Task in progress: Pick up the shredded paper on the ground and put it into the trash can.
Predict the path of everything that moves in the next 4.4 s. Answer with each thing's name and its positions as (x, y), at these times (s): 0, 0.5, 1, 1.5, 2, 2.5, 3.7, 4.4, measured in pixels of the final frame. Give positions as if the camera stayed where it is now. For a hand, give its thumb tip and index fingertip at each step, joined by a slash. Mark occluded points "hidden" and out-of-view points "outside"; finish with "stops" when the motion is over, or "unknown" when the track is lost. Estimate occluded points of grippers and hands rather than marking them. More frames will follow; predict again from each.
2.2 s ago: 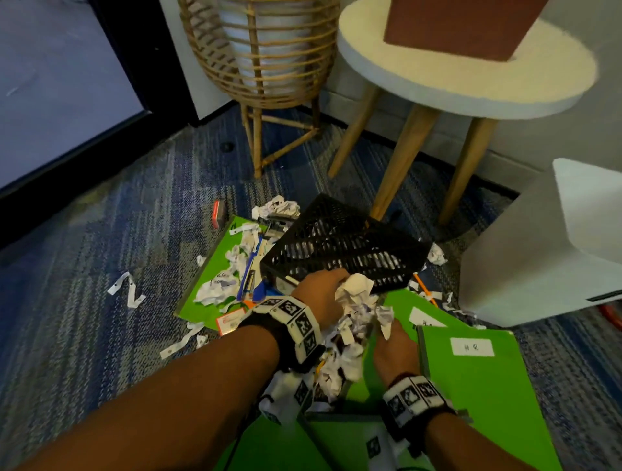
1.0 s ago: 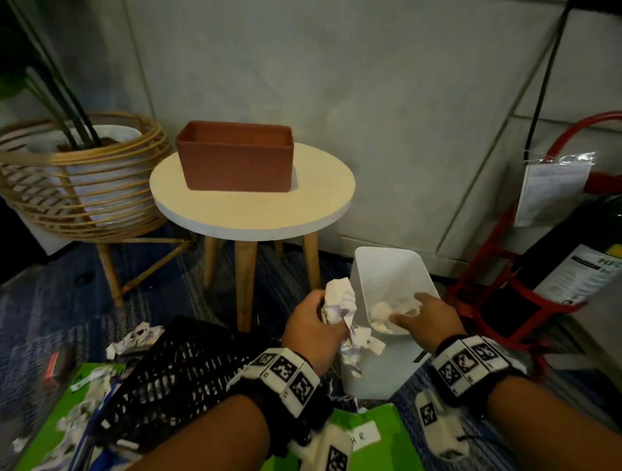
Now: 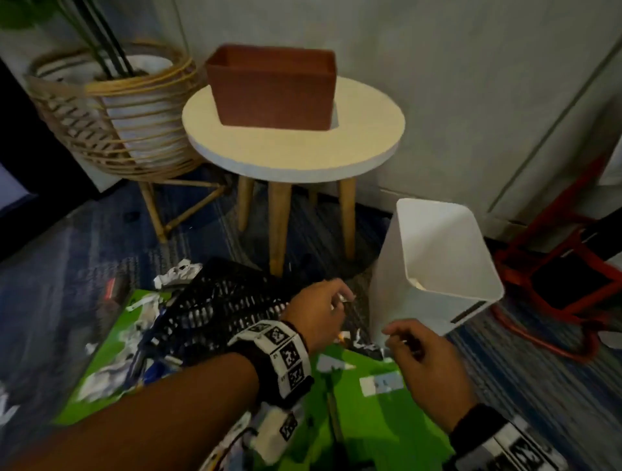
handful of white shredded paper: hidden hidden hidden (253, 432) (243, 425) (266, 405) (407, 244) (441, 263)
bunch of white paper strips: hidden hidden (257, 390) (262, 401) (253, 419) (283, 365) (466, 220) (442, 281)
left hand: (347, 304)/(360, 295) (205, 401)/(211, 404) outside/(229, 438) (239, 431)/(241, 421) (236, 457)/(242, 435) (244, 417)/(246, 407) (406, 246)/(411, 242) (428, 265)/(434, 221)
right hand: (399, 337)/(390, 335) (250, 409)/(254, 382) (273, 404)/(275, 368) (256, 406)/(259, 393) (244, 425)/(252, 411) (267, 372)/(283, 359) (448, 229)/(454, 241) (463, 281)/(451, 247)

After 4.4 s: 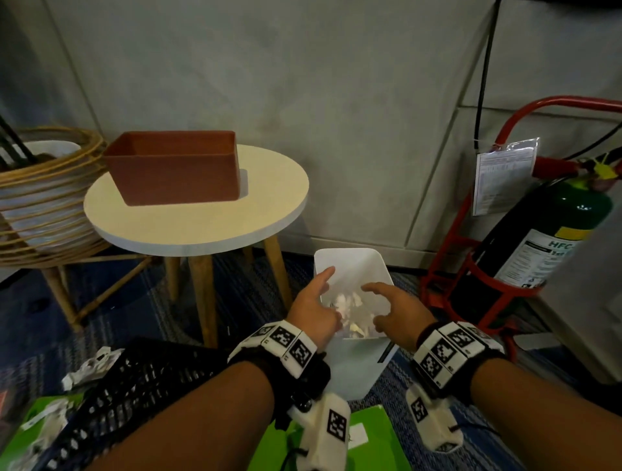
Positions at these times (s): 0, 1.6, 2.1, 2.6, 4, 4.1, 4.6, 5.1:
handful of white paper scraps: hidden hidden hidden outside (316, 302) (321, 297) (337, 326) hidden

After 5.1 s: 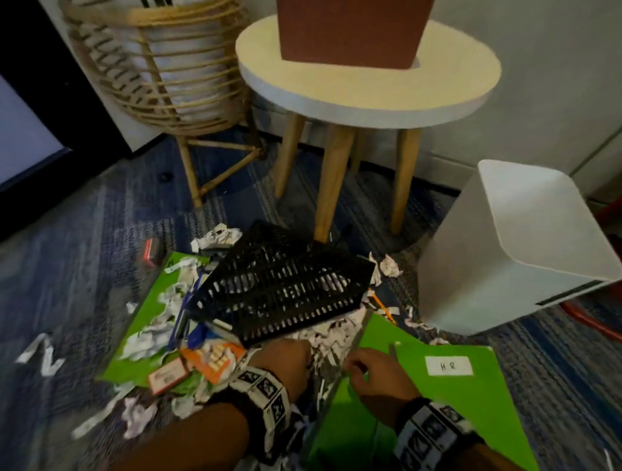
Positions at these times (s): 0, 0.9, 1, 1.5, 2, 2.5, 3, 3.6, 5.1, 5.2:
crumpled paper with writing: (148, 340) (148, 340) (148, 340) (138, 341) (167, 363) (159, 350) (152, 330) (324, 249) (556, 258) hidden
small bunch of paper shreds: hidden hidden hidden hidden hidden (285, 346) (291, 345) (455, 295) hidden hidden
small red and white box: (168, 375) (168, 375) (168, 375) (171, 382) (175, 391) stops
left hand: (309, 360)/(307, 357) (254, 422)/(252, 425) (243, 423)/(245, 425) (173, 348)/(166, 330) (149, 382)/(151, 369) (162, 364)/(139, 351) (145, 342)/(149, 328) (328, 248)/(337, 229) (532, 247)/(522, 235) (431, 282)/(431, 284)
right hand: (352, 371)/(344, 375) (262, 390)/(250, 348) (259, 390)/(250, 349) (275, 376)/(269, 359) (263, 400)/(266, 360) (265, 372)/(282, 350) (281, 354)/(283, 363) (452, 311)/(466, 309) (592, 284)/(604, 272) (509, 321)/(509, 312)

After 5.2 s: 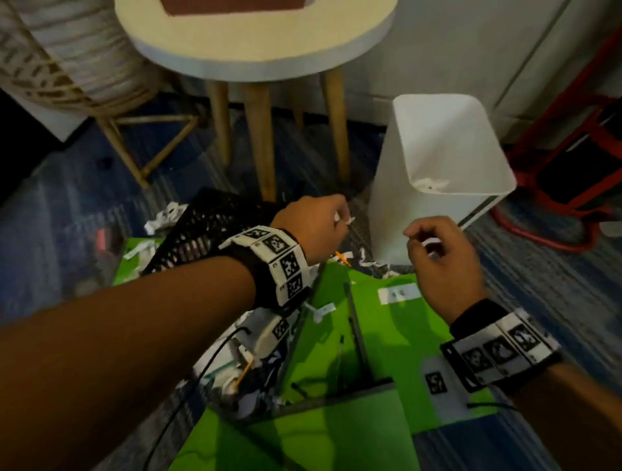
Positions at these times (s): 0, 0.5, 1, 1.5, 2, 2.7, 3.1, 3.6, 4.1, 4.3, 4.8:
crumpled white paper piece: hidden (130, 347) (130, 347) (126, 344) (131, 358) (122, 343) (156, 228) (367, 122) (419, 130) (433, 125) (445, 176)
tuft of long paper strips: hidden hidden (243, 313) (258, 321) (248, 321) (249, 309) (306, 237) (477, 143) (435, 170) (456, 170) hidden
left hand: (345, 223)/(346, 225) (207, 338)/(209, 332) (203, 359)/(206, 334) (152, 362)/(137, 338) (147, 375)/(140, 371) (115, 351)/(104, 343) (155, 249)/(142, 236) (376, 130)/(360, 127) (424, 138)/(412, 135) (444, 135)/(430, 131) (416, 186)/(427, 176)
right hand: (413, 244)/(407, 237) (289, 339)/(280, 321) (245, 340)/(241, 307) (256, 338)/(260, 326) (249, 327)/(254, 325) (246, 319)/(260, 321) (311, 254)/(338, 267) (488, 141)/(494, 156) (441, 167)/(435, 163) (477, 145)/(479, 122) (487, 230)/(483, 223)

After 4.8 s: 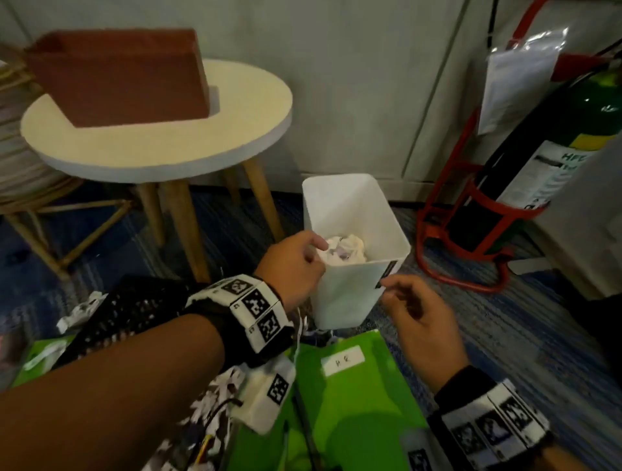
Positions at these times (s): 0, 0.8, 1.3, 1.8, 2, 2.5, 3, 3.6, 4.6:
large tangle of shredded paper: hidden (224, 389) (224, 389) (217, 413) (231, 403) (230, 402) (245, 350) (330, 206) (345, 235)
left hand: (319, 261)/(328, 250) (157, 436)/(164, 426) outside/(150, 438) outside/(161, 435) (181, 470)/(186, 418) outside/(192, 458) (169, 403)/(189, 394) (261, 239)/(262, 232) (296, 263)/(300, 247)
right hand: (383, 297)/(377, 292) (227, 407)/(225, 369) (218, 420)/(229, 361) (199, 432)/(191, 407) (224, 431)/(218, 379) (220, 414)/(210, 400) (242, 357)/(235, 346) (380, 167)/(382, 159) (387, 281)/(379, 281)

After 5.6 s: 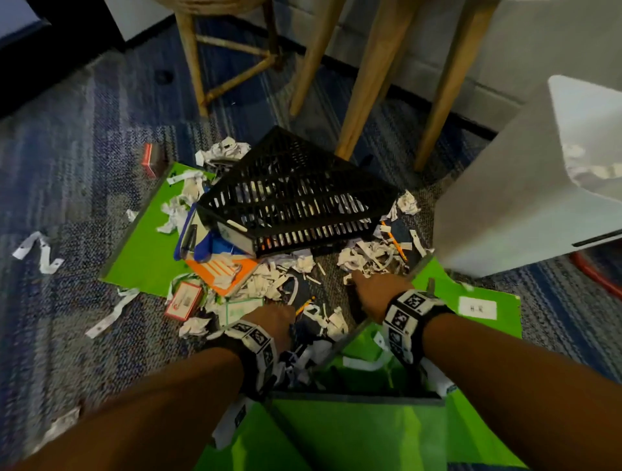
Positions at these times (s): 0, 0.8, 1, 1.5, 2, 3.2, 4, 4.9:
large bunch of shredded paper: (306, 354) (317, 352) (309, 356) (319, 346) (427, 262) outside outside hidden
green folder: (384, 340) (408, 331) stops
left hand: (291, 337)/(291, 320) (309, 344)/(307, 329) (305, 363)/(301, 335) (296, 346)/(298, 340) (389, 260)/(396, 255) outside (470, 157)/(491, 153) (87, 297)/(106, 294)
right hand: (365, 295)/(356, 273) (325, 350)/(317, 326) (304, 369)/(309, 341) (323, 346)/(321, 334) (454, 260)/(480, 242) outside (584, 209)/(578, 174) (221, 290)/(210, 292)

